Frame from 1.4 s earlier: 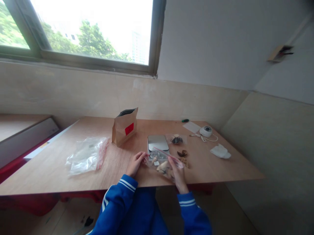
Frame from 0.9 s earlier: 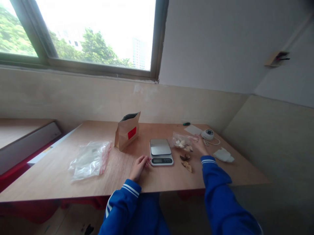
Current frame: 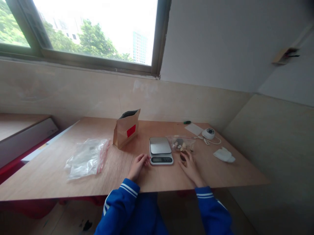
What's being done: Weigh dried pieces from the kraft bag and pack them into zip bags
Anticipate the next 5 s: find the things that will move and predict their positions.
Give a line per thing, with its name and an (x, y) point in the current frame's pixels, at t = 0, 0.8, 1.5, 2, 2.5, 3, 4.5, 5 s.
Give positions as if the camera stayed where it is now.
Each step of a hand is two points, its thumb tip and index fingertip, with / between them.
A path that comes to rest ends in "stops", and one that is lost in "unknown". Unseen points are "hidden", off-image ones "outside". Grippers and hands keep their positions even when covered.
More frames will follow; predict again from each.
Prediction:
kraft paper bag with red label: (127, 130) (127, 130) (127, 130) (127, 130) (129, 130) (135, 135) (139, 144) (138, 141)
bunch of brown dried pieces: (184, 157) (163, 141) stops
left hand: (147, 155)/(150, 159) (147, 154)/(150, 159) (146, 154)/(149, 158) (129, 143)/(111, 136) (120, 146)/(118, 140) (119, 146)/(120, 143) (123, 147)/(123, 140) (123, 148)/(122, 139)
right hand: (180, 160)/(181, 153) (162, 142)/(162, 141) (175, 153)/(175, 148) (180, 153)/(178, 151) (182, 152)/(180, 151) (150, 149)/(149, 136) unknown

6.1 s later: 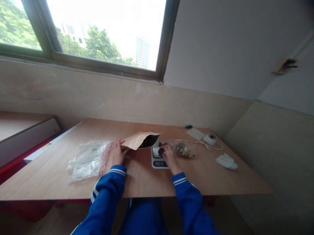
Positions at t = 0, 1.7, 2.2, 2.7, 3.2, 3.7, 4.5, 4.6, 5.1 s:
kraft paper bag with red label: (140, 140) (143, 145) (142, 145) (143, 147) (143, 147) (142, 145) (140, 137) stops
dark dried pieces: hidden hidden hidden hidden (153, 158) (155, 156) (160, 151) (157, 149) (157, 148)

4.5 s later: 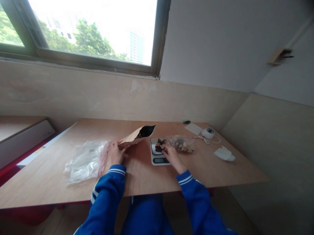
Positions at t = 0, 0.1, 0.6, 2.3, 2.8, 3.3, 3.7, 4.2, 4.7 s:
kraft paper bag with red label: (138, 135) (138, 135) (138, 135) (140, 142) (140, 141) (140, 141) (139, 141) (127, 129) (128, 129)
tan dried slice: hidden hidden hidden hidden hidden (149, 146) (148, 147) (159, 149) (158, 148)
right hand: (163, 151)/(160, 147) (161, 150)/(158, 145) (165, 141)/(161, 141) (143, 151)/(139, 146) (147, 149)/(143, 146) (152, 147)/(148, 144) (152, 149)/(149, 146) (164, 150)/(161, 146) (161, 153)/(156, 149)

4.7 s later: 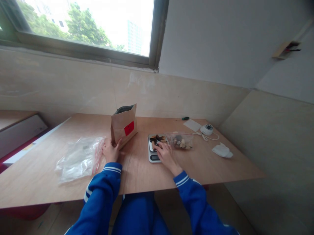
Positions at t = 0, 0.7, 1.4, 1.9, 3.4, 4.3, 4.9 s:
clear zip bag with red seal: hidden hidden hidden (95, 150) (145, 152) (141, 147) (142, 148)
bunch of brown dried pieces: (160, 138) (160, 138) (160, 138) (160, 138) (160, 138) (159, 139) (151, 140)
tan dried slice: (156, 146) (154, 145) (154, 145) (154, 145) (154, 145) (154, 145) (151, 141)
left hand: (121, 140)/(116, 143) (117, 139)/(111, 140) (120, 140)/(108, 137) (103, 149)/(99, 147) (147, 158)/(149, 157) (133, 150)/(131, 149) (135, 150)/(133, 148)
right hand: (159, 150)/(153, 146) (182, 156)/(177, 153) (175, 156)/(172, 152) (179, 155)/(176, 151) (153, 155)/(143, 154) (160, 147)/(159, 143) (150, 143)/(149, 137)

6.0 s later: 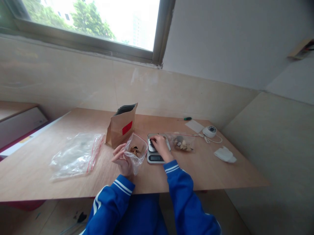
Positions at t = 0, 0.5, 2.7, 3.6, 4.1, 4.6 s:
clear zip bag with red seal: (136, 151) (136, 151) (136, 151) (144, 160) (151, 163) (151, 165)
bunch of brown dried pieces: (136, 151) (135, 152) (135, 150) (144, 162) (152, 165) (152, 167)
left hand: (128, 153)/(123, 153) (127, 153)/(123, 154) (127, 152)/(122, 152) (132, 149)/(135, 148) (140, 152)/(141, 155) (137, 150)/(138, 151)
right hand: (153, 139)/(149, 139) (153, 131)/(148, 128) (148, 140)/(147, 136) (155, 156)/(149, 151) (164, 157)/(162, 157) (168, 157)/(163, 156)

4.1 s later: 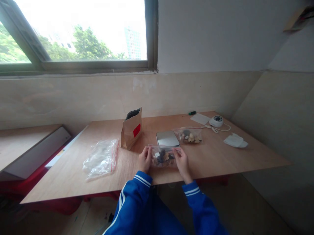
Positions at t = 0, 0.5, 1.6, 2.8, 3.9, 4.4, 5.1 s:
left hand: (151, 149)/(153, 151) (149, 147)/(150, 148) (152, 150)/(152, 152) (154, 151)/(153, 151) (156, 152)/(155, 152) stops
right hand: (174, 149)/(172, 150) (177, 149)/(173, 150) (180, 149)/(178, 149) (175, 151)/(173, 152) (172, 153)/(172, 153) (171, 154)/(170, 153) (170, 155)/(170, 154)

